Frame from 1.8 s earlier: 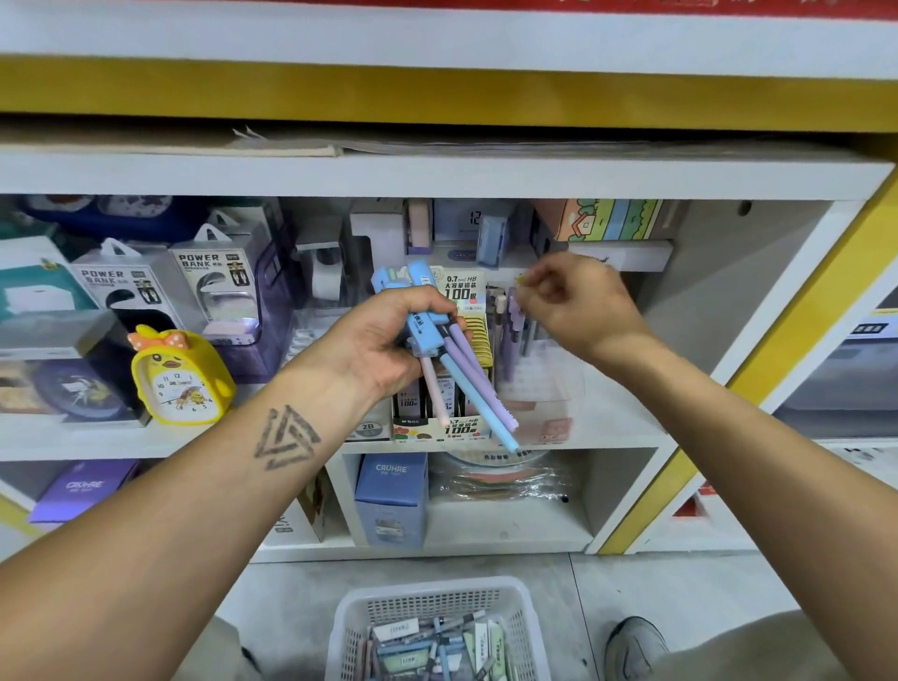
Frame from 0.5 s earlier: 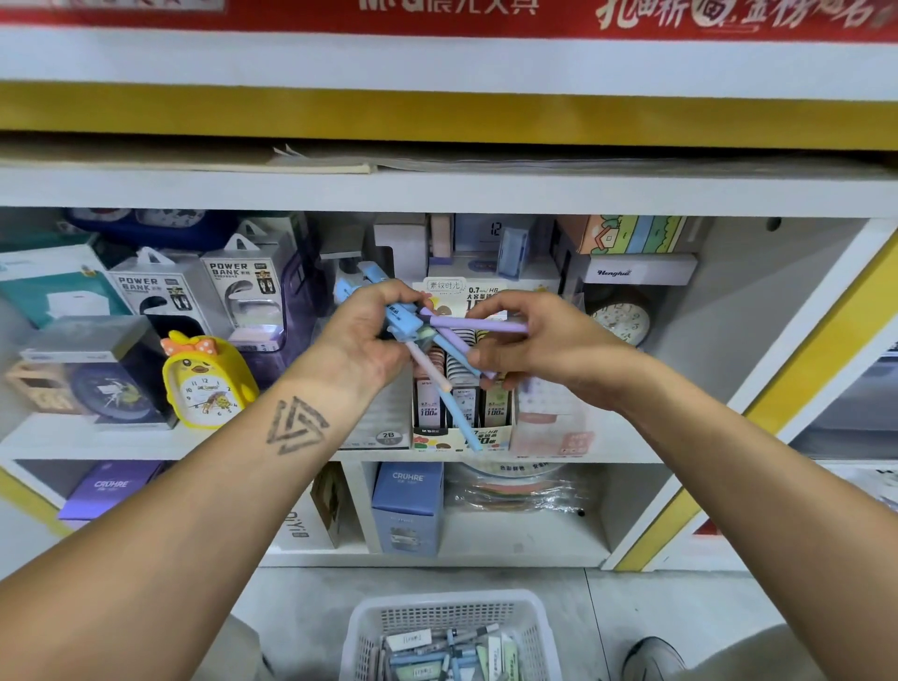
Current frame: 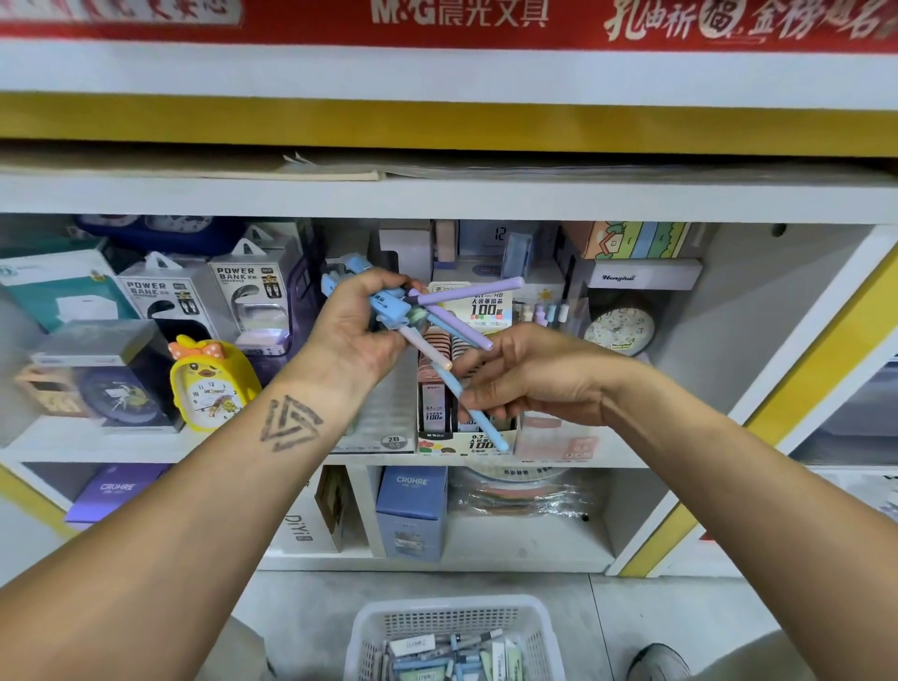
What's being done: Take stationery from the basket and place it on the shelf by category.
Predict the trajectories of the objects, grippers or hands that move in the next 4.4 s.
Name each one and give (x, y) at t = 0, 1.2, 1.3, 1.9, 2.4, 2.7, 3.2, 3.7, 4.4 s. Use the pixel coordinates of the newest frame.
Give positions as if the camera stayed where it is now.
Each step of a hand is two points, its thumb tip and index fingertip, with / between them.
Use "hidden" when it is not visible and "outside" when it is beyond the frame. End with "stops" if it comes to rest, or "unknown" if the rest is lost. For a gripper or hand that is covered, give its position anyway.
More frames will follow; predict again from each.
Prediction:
light blue mechanical pencil: (471, 407) (554, 346) (552, 347) hidden hidden hidden hidden hidden hidden
purple mechanical pencil: (470, 291) (513, 333) (511, 333) (518, 347) (576, 334) (574, 350) (548, 360) hidden hidden
purple mechanical pencil: (453, 322) (490, 360) (488, 359) (492, 368) (475, 356) (498, 367) (498, 372) (513, 379) (553, 356)
pale pink mechanical pencil: (422, 344) (457, 371) (455, 371) (458, 379) (445, 374) (465, 384) (464, 389) (476, 393) (472, 391)
left hand: (407, 287)/(397, 280) (454, 312)/(441, 301) (454, 312)/(441, 301) (460, 318)/(449, 307) (450, 311)/(437, 301) (472, 319)/(460, 310) (472, 322)/(462, 313) (488, 324)/(481, 314) (485, 326)/(480, 314)
right hand: (471, 409)/(453, 390) (561, 314)/(554, 311) (557, 315)/(549, 312) (504, 307)/(509, 319) (561, 338)/(541, 279) (565, 308)/(561, 279) (543, 346)/(559, 328) (491, 347)/(503, 324) (556, 334)/(553, 317)

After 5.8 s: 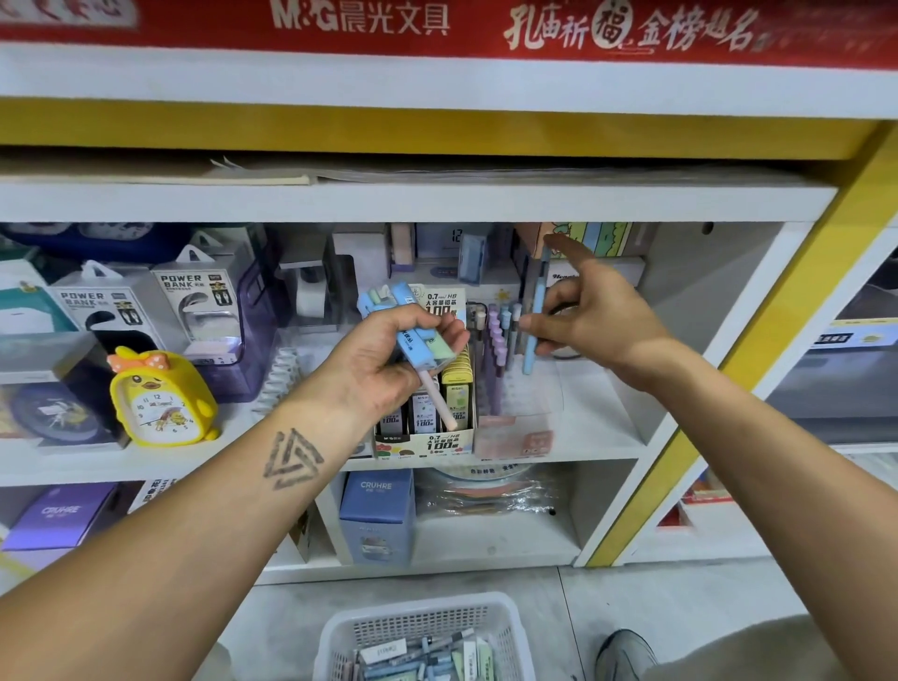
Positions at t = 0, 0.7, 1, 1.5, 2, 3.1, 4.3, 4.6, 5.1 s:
light blue mechanical pencil: (536, 309) (512, 337) (514, 335) hidden hidden hidden hidden hidden hidden
pale pink mechanical pencil: (435, 395) (438, 400) (437, 398) (434, 389) (434, 405) (482, 318) (476, 342) hidden hidden
blue pencil lead case: hidden hidden hidden hidden (414, 359) (396, 584) stops
blue pencil lead case: hidden hidden hidden hidden hidden (398, 306) (425, 319) (439, 334) (378, 351)
blue pencil lead case: hidden hidden hidden hidden hidden (393, 353) (409, 358) (409, 370) (274, 352)
left hand: (443, 331)/(449, 321) (449, 334)/(454, 324) (446, 332)/(450, 322) (437, 320)/(440, 312) (388, 299)/(385, 293) (422, 332)/(420, 324) (436, 338)/(440, 331) (448, 337)/(452, 337) (314, 312)/(307, 320)
right hand: (524, 321)/(545, 240) (522, 322)/(528, 305) (518, 323)/(522, 312) (498, 312)/(490, 311) (429, 416)/(412, 352) (479, 301)/(491, 284) (475, 317)/(476, 323) (448, 312)/(449, 307) (392, 318)/(394, 314)

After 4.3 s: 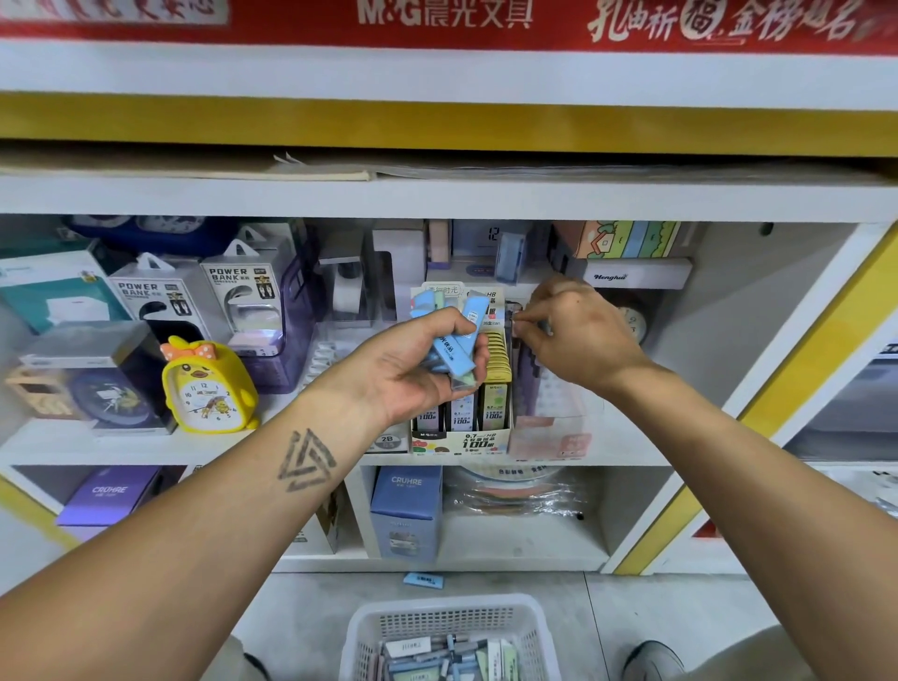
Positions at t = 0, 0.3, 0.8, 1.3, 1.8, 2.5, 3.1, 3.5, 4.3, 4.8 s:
blue pencil lead case: (471, 317) (485, 332) (431, 347) (377, 385) (366, 414) stops
blue pencil lead case: (452, 355) (453, 367) (321, 346) (273, 355) (276, 374) (306, 386) (357, 389) (357, 392) (340, 400) hidden
blue pencil lead case: hidden hidden hidden hidden hidden hidden (250, 360) (257, 357) (313, 355) (318, 364)
left hand: (480, 337)/(482, 329) (493, 335)/(496, 336) (360, 307)/(352, 315) (292, 332)/(293, 338) (290, 354)/(295, 354) (314, 357)/(322, 354) (276, 331)/(300, 342) (269, 338)/(304, 336) (308, 342)/(315, 347) (307, 329)/(317, 337)
right hand: (517, 316)/(516, 322) (491, 310)/(492, 306) (436, 315)/(438, 311) (381, 368)/(364, 362) (361, 395)/(351, 397) (321, 355)/(321, 342) (364, 367)/(348, 363) (368, 380)/(348, 376) (339, 342)/(344, 332) (325, 402)/(302, 342)

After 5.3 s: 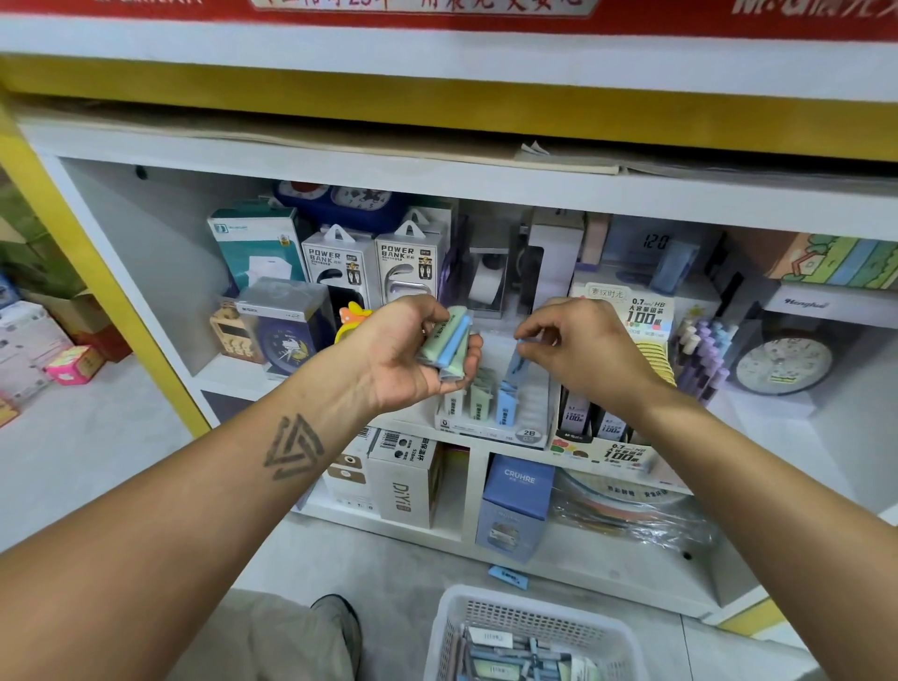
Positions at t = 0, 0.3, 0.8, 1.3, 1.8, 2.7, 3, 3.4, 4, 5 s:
blue pencil lead case: (518, 361) (512, 377) (514, 377) (512, 379) (510, 383) hidden hidden hidden hidden hidden
green pencil lead case: (442, 334) (453, 332) (461, 338) (462, 338) (464, 341) (486, 329) (497, 331) (485, 354) (480, 366) hidden
blue pencil lead case: (455, 341) (450, 353) (452, 360) (452, 362) (450, 365) (429, 335) (425, 339) (424, 342) (443, 346) (516, 337)
green pencil lead case: hidden hidden hidden hidden hidden (440, 352) (435, 356) (436, 360) (438, 370) (454, 351)
left hand: (454, 323)/(473, 325) (465, 325)/(476, 328) (472, 329)/(479, 331) (473, 331)/(479, 334) (477, 334)/(484, 331) (452, 310)/(453, 313) (444, 320)/(448, 322) (431, 337)/(443, 325) (450, 344)/(455, 331) (446, 346)/(464, 336)
right hand: (520, 344)/(516, 339) (517, 370)/(512, 357) (521, 362)/(518, 367) (518, 367)/(513, 369) (524, 369)/(505, 371) (494, 355)/(475, 285) (503, 317)/(492, 302) (494, 348)/(490, 342) (492, 342)/(464, 335) (535, 315)/(528, 311)

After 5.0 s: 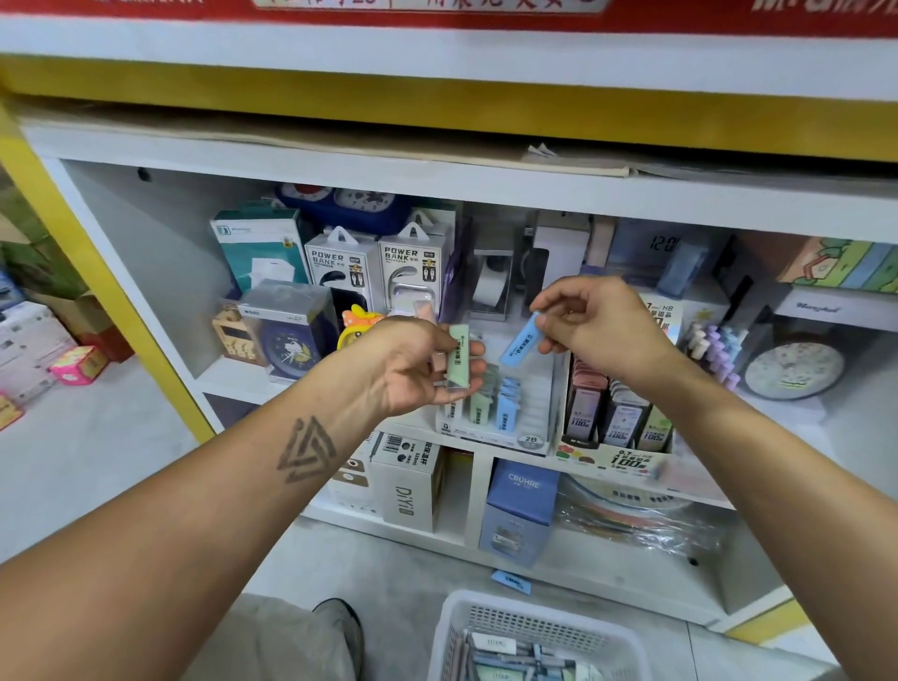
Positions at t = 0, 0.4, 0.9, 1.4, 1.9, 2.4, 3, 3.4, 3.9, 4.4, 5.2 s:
blue pencil lead case: (522, 341) (514, 370) (511, 378) (511, 378) hidden hidden hidden hidden hidden hidden hidden
green pencil lead case: (459, 355) (460, 358) (464, 351) (513, 312) (494, 358) (488, 370) hidden hidden hidden hidden hidden
pink pencil lead case: (428, 320) (428, 326) (433, 333) (421, 339) (427, 334) (439, 338) (517, 363) (542, 371) (547, 396) (533, 415) (528, 413)
left hand: (451, 350)/(469, 340) (455, 354)/(468, 345) (458, 345)/(467, 326) (445, 346)/(451, 334) (439, 357)/(449, 341) (438, 365)/(455, 348) (510, 390)/(519, 374) (490, 364)/(513, 351) (467, 409)/(521, 382) (467, 412)/(535, 386) (476, 555)/(492, 548)
right hand: (541, 318)/(534, 314) (519, 359)/(516, 354) (493, 343)/(491, 344) (531, 303)/(517, 285) (502, 354)/(502, 347) (506, 354)/(483, 349) (539, 340)/(538, 333) (569, 351)/(571, 347) (573, 379)/(553, 378) (543, 403)/(521, 401) (579, 574)/(558, 564)

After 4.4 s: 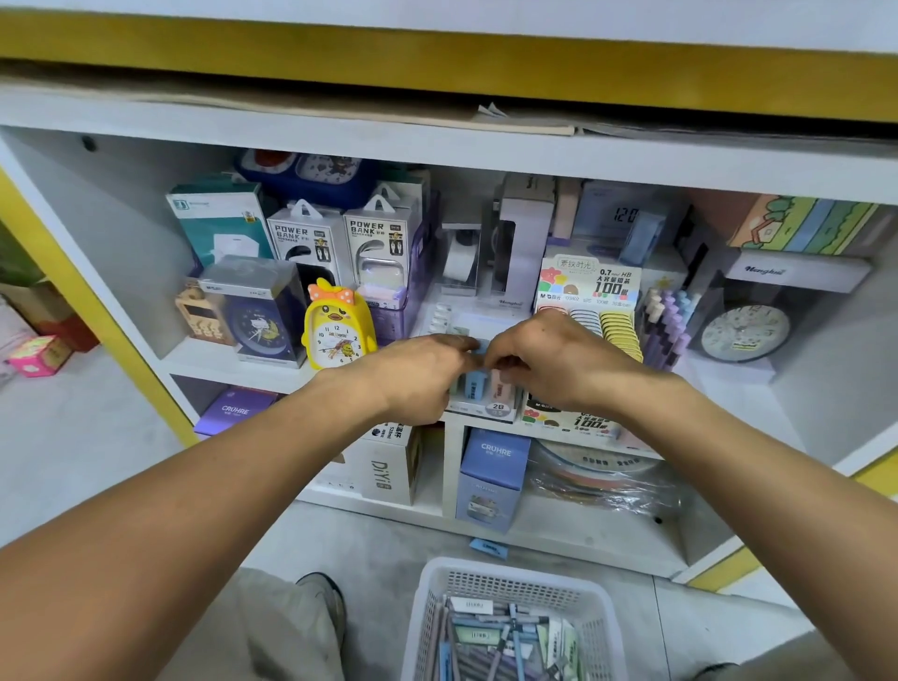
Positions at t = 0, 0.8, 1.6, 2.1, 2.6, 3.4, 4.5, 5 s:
blue pencil lead case: (488, 548) (488, 548) (488, 548) (484, 548) (483, 596) hidden hidden hidden
left hand: (434, 379)/(500, 353) (447, 517)/(463, 511) (473, 576)/(470, 571) (468, 548)/(472, 552) (480, 576)/(479, 583) outside/(430, 669) outside outside/(514, 678)
right hand: (507, 368)/(486, 367) (545, 530)/(526, 523) (532, 595)/(524, 580) (498, 573)/(493, 559) (484, 616)/(489, 617) outside/(572, 676) outside outside

